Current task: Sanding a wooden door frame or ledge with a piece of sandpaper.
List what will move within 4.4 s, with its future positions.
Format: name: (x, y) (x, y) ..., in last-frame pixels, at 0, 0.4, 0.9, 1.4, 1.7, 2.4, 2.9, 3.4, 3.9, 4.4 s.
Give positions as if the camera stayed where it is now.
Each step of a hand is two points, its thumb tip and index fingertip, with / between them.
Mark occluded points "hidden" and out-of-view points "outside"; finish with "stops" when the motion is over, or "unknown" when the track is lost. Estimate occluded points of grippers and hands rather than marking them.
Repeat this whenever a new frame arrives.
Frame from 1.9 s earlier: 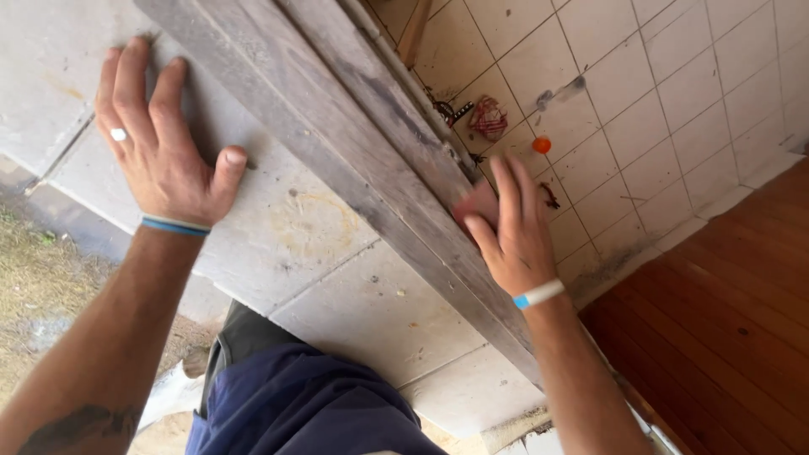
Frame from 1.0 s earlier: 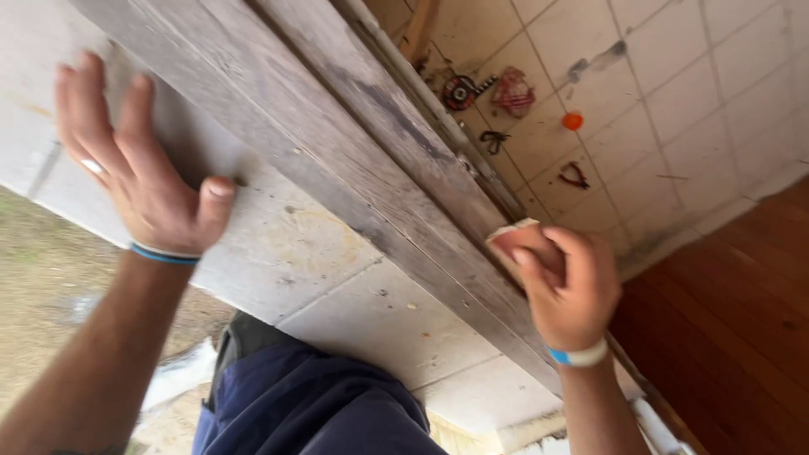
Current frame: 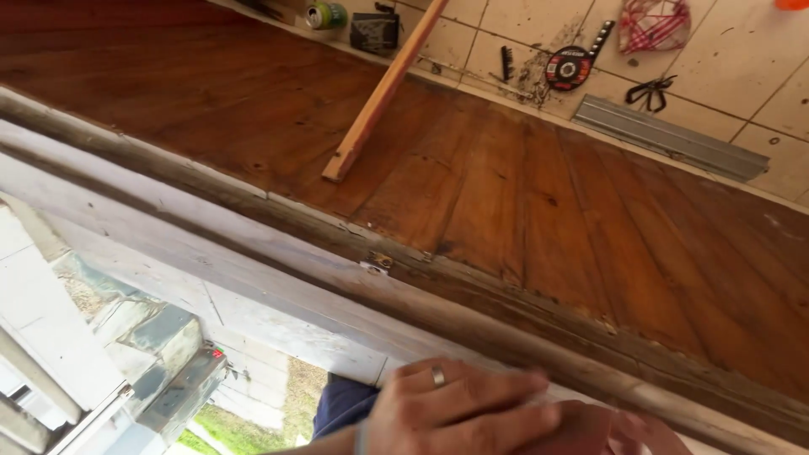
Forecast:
red sandpaper piece: (585, 428) (606, 346) (488, 310) (439, 277) (441, 280) (447, 286) (468, 293) (431, 278) (502, 299) (528, 318)
left hand: (531, 438)/(551, 421) (509, 394)/(536, 371) (328, 267)/(299, 233) (323, 268)/(309, 231) (327, 271)/(316, 235) (315, 257)/(317, 237) (300, 272)/(296, 231) (317, 273)/(301, 213) (337, 275)/(312, 212) (341, 279)/(317, 214)
right hand: (587, 418)/(565, 400) (594, 371)/(595, 326) (507, 316)/(483, 282) (447, 267)/(443, 248) (442, 273)/(437, 252) (461, 281)/(445, 255) (482, 295)/(464, 267) (457, 287)/(430, 247) (522, 311)/(487, 276) (548, 331)/(512, 279)

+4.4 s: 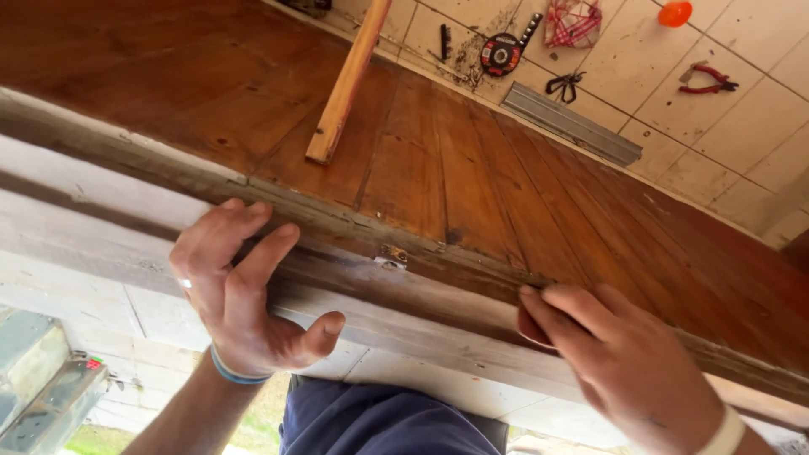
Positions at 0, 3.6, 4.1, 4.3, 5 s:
red sandpaper piece: (533, 326) (664, 396) (661, 401) (668, 398) (640, 382)
left hand: (341, 315)/(294, 227) (530, 396)/(515, 360) unknown
right hand: (553, 337)/(517, 287) (656, 384)/(653, 368) (657, 390)/(649, 368) (651, 387)/(647, 367) (618, 369)/(633, 344)

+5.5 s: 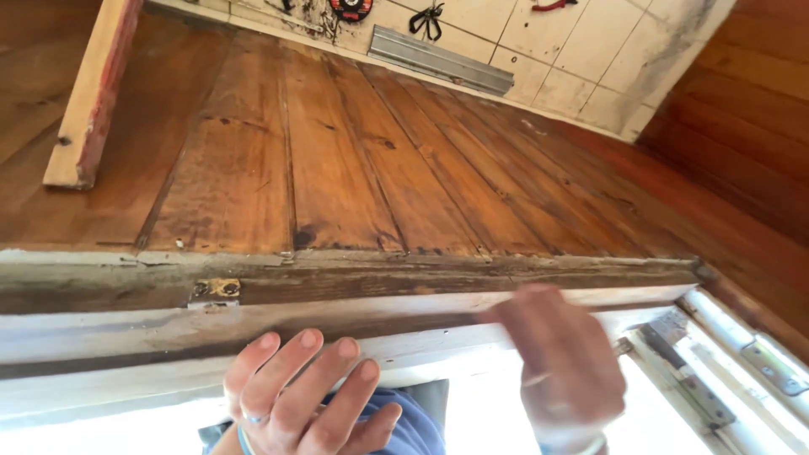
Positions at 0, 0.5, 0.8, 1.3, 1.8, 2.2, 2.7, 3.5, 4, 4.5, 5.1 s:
red sandpaper piece: (503, 316) (527, 292) (538, 288) (467, 286) (493, 276) (520, 273) (568, 285) (430, 353) outside (501, 286) (544, 309)
left hand: (398, 405)/(373, 365) (389, 401)/(366, 360) (390, 397)/(371, 359) (389, 388)/(370, 349) (384, 380)/(364, 348) (384, 387)/(365, 355) (396, 400)/(377, 359) outside/(336, 415) outside (494, 292)/(485, 259) (515, 296)/(593, 310)
right hand: (486, 310)/(495, 301) (517, 300)/(508, 275) (517, 290)/(508, 279) (472, 284)/(459, 267) (470, 285)/(464, 269) (508, 276)/(497, 262) (554, 273)/(552, 262) (332, 415)/(323, 375) outside (693, 353)/(717, 316) (680, 346)/(727, 333)

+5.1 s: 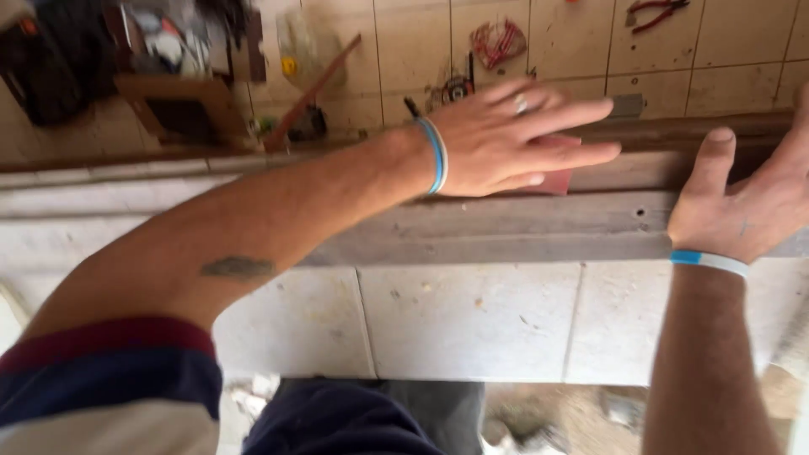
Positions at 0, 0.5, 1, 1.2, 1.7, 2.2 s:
red sandpaper piece: (554, 168) (544, 172) (551, 164) (506, 174) hidden hidden
left hand: (528, 171)/(595, 141) (522, 180)/(580, 153) (543, 174)/(600, 132) (510, 185)/(567, 146) (598, 175)/(656, 137) (654, 181)/(713, 142)
right hand: (727, 123)/outside (742, 130)/outside outside (779, 148)/outside (778, 145)/outside (768, 156)/(782, 110)

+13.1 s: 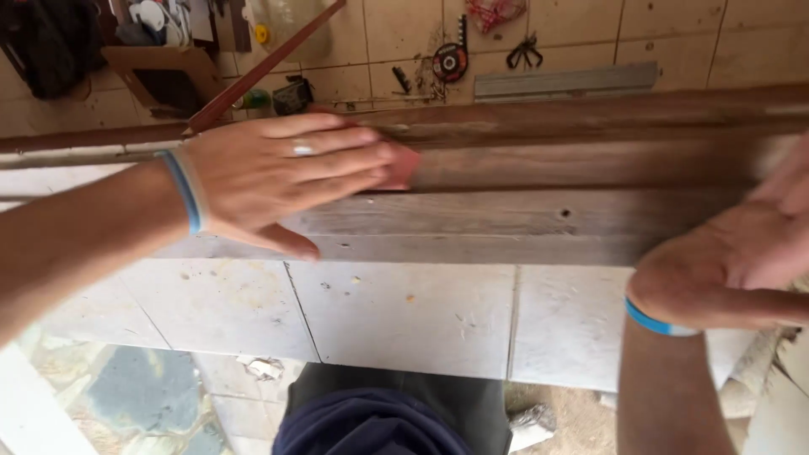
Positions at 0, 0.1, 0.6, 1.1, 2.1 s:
red sandpaper piece: (394, 166) (494, 175) (266, 174) (209, 167) (213, 161)
left hand: (341, 269)/(419, 176) (411, 276)/(491, 180) (249, 227)/(274, 180) (132, 273)/(104, 234) (28, 253)/(10, 232)

